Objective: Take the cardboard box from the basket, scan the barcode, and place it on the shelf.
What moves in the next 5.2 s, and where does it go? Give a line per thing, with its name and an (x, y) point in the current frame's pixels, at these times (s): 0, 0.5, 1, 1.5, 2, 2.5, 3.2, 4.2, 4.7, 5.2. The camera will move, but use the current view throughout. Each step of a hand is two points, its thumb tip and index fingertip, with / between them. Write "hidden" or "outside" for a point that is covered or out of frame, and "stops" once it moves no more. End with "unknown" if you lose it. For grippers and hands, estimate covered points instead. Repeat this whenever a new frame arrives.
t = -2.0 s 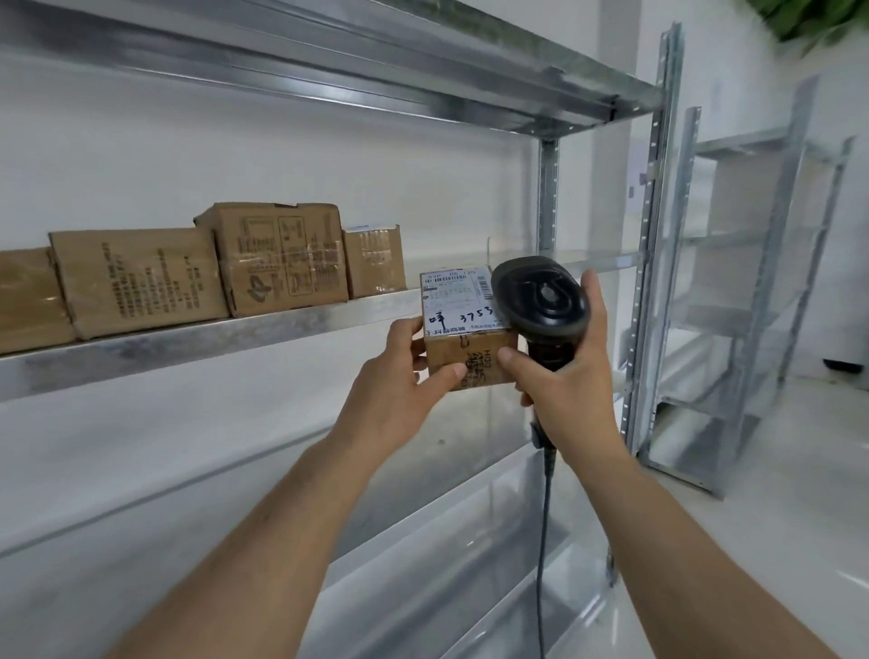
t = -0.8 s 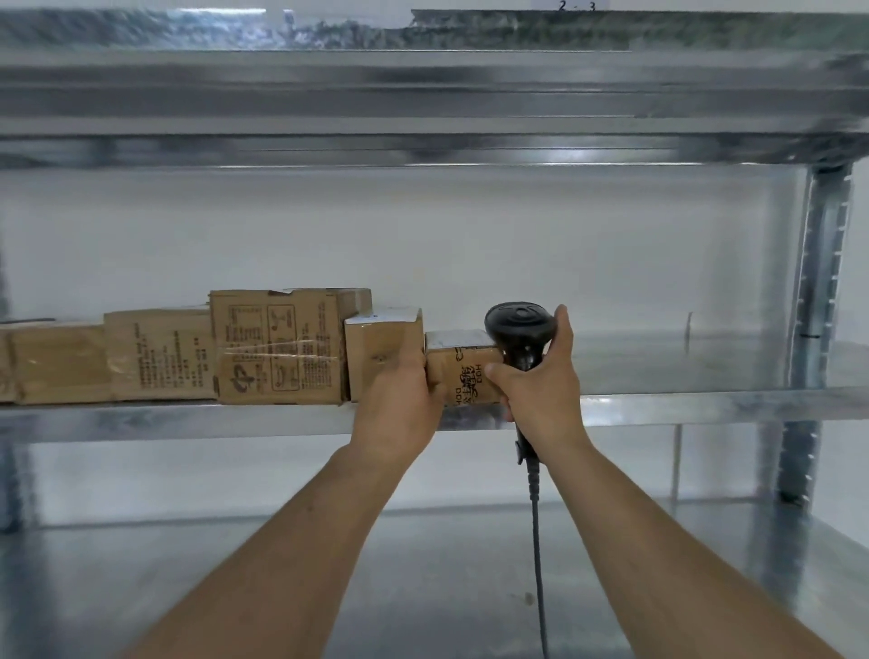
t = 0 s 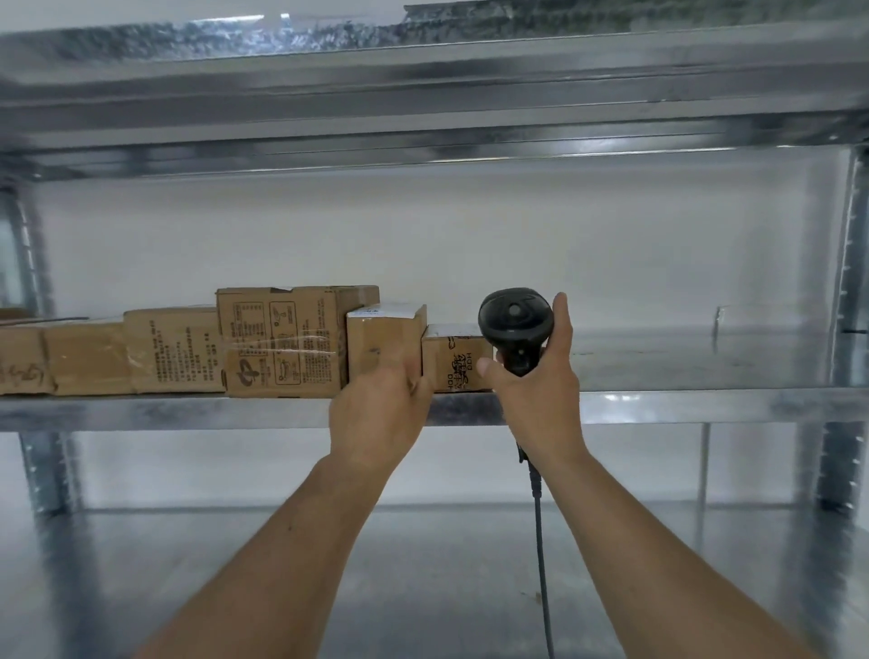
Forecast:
black barcode scanner: (517, 329) (368, 511) outside hidden hidden hidden hidden hidden hidden hidden
left hand: (419, 364)/(408, 361) (274, 563)/(247, 539) outside unknown
right hand: (486, 360)/(559, 292) (315, 562)/(405, 455) outside unknown

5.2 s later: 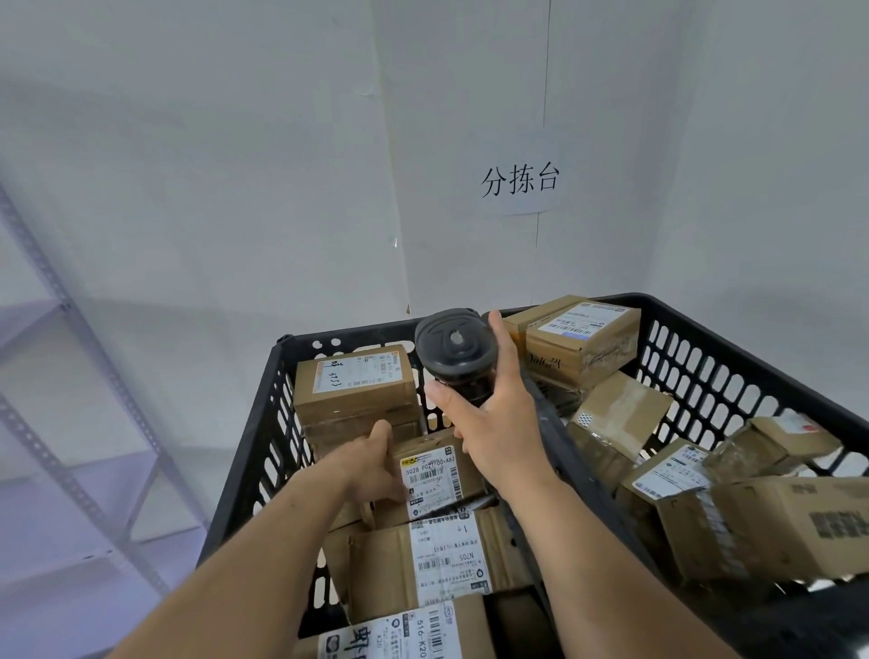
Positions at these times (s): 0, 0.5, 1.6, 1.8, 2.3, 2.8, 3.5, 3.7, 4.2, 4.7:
long narrow cardboard box with yellow-marked label: (428, 478) (396, 446) (372, 569) (428, 591) (518, 643) (631, 627) hidden hidden hidden hidden
left hand: (408, 495)/(391, 452) (367, 483)/(375, 414) (270, 552)/(313, 477) (312, 598)/(380, 475) (381, 628)/(442, 513) (459, 656)/(484, 511) unknown
right hand: (418, 385)/(489, 299) (415, 380)/(500, 277) unknown

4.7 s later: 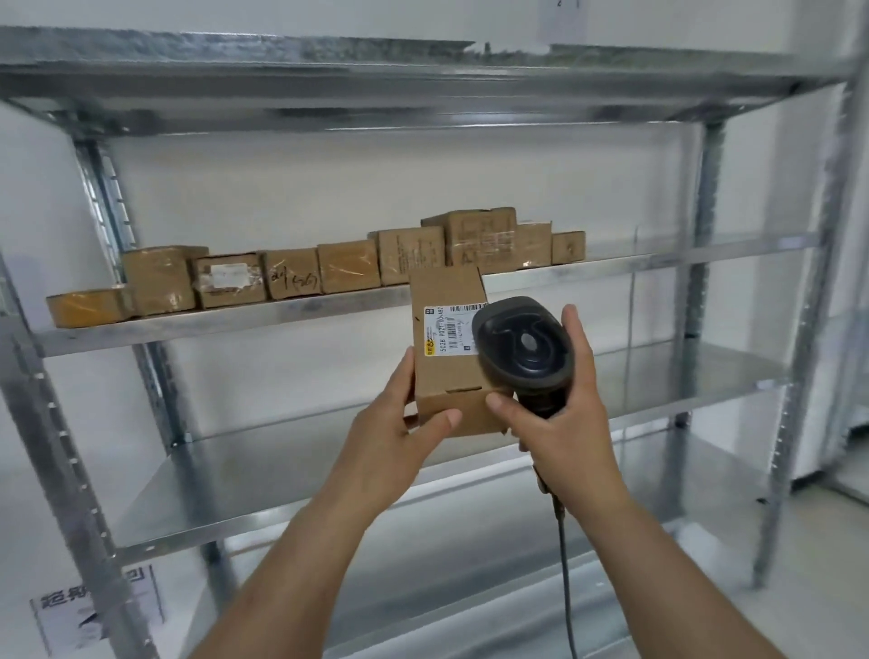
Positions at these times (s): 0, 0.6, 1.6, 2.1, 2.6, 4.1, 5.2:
black barcode scanner: (525, 355) (693, 285) (669, 223) (631, 222) (619, 222) (337, 501) outside
long narrow cardboard box with yellow-marked label: (455, 348) (622, 287) (628, 238) (608, 242) (599, 241) hidden hidden
left hand: (458, 407)/(428, 328) (618, 328)/(611, 274) (631, 246)/(610, 241) (601, 246)/(593, 249) (584, 251)/(578, 255) (274, 611)/(201, 620) outside
right hand: (484, 398)/(570, 307) (652, 314)/(741, 249) (654, 241)/(693, 198) (624, 238)/(643, 203) (612, 238)/(632, 202) (327, 574)/(333, 440) outside

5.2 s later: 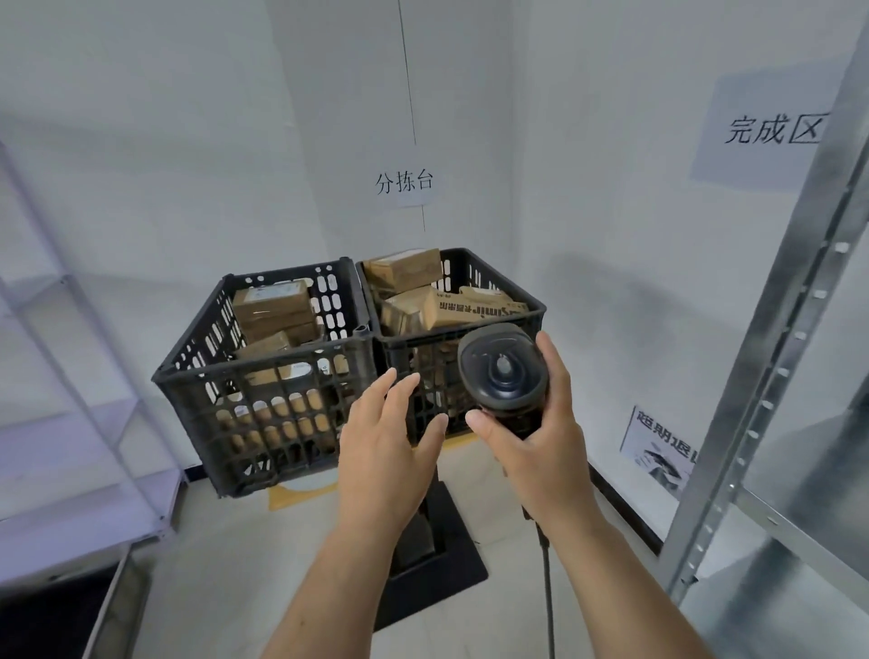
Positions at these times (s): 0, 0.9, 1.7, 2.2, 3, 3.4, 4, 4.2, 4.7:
black barcode scanner: (504, 375) (469, 267) (460, 243) (454, 243) (461, 243) (457, 241) (468, 244) (471, 242) (475, 242)
flat Kasimir-printed cardboard box: (472, 308) (450, 299) (419, 277) (417, 293) (426, 292) (433, 285) (437, 297) (437, 284) (447, 261)
left hand: (442, 413)/(412, 369) (448, 322)/(440, 273) (406, 273)/(399, 252) (391, 284)/(393, 271) (423, 302)/(427, 287) (428, 283)/(429, 262) (419, 324)/(432, 289) (432, 302)/(436, 276) (450, 289)/(458, 243)
right hand: (471, 418)/(538, 335) (447, 289)/(488, 240) (444, 265)/(479, 218) (435, 263)/(470, 217) (443, 261)/(479, 217) (440, 260)/(477, 216) (451, 264)/(487, 221) (452, 259)/(493, 217) (458, 259)/(499, 219)

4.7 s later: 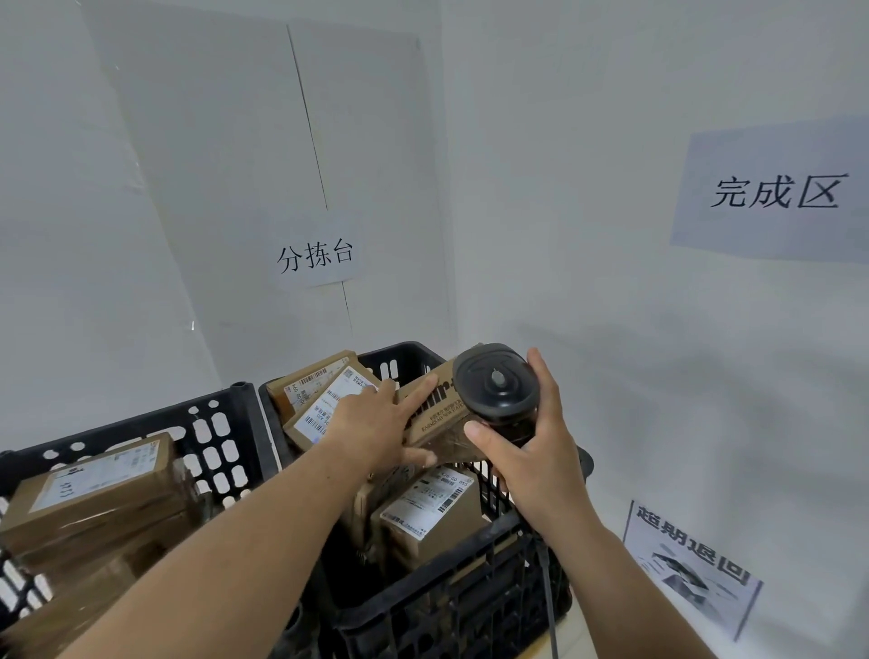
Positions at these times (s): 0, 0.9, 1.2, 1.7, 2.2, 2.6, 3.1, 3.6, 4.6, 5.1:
black barcode scanner: (497, 390) (439, 426) (438, 431) (440, 436) (506, 406) (618, 430) hidden hidden hidden hidden
flat Kasimir-printed cardboard box: (434, 412) (349, 382) (342, 390) (346, 388) (350, 374) (478, 386) outside hidden hidden hidden
left hand: (436, 446)/(438, 367) (359, 443)/(297, 377) (349, 452)/(286, 386) (352, 449)/(289, 382) (341, 427)/(294, 378) (442, 420)/(436, 372) outside unknown
right hand: (469, 424)/(532, 346) (400, 473)/(460, 367) (404, 485)/(466, 383) (401, 485)/(465, 387) (455, 458)/(536, 352) (550, 484)/(650, 372) unknown

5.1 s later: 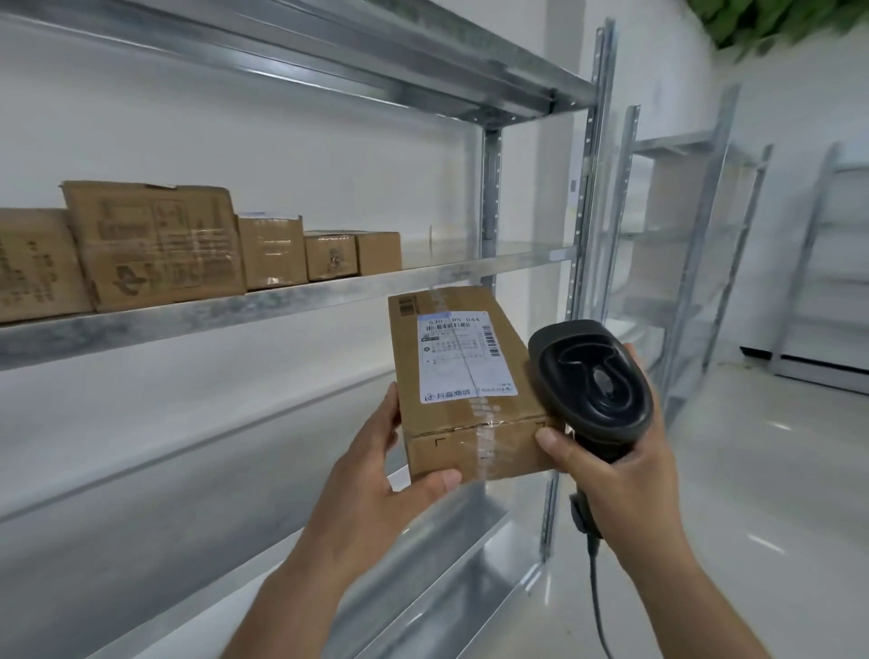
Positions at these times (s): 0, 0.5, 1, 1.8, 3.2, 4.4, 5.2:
black barcode scanner: (593, 391) (622, 300) (542, 245) (455, 219) outside hidden hidden
flat Kasimir-printed cardboard box: (466, 380) (526, 296) (476, 257) (428, 241) hidden hidden hidden
left hand: (461, 479)/(422, 373) (511, 349)/(498, 284) (475, 276)/(452, 240) (409, 252)/(403, 254) outside unknown
right hand: (536, 441)/(608, 349) (578, 328)/(619, 282) (518, 269)/(536, 248) (447, 233)/(458, 205) outside/(180, 578) unknown

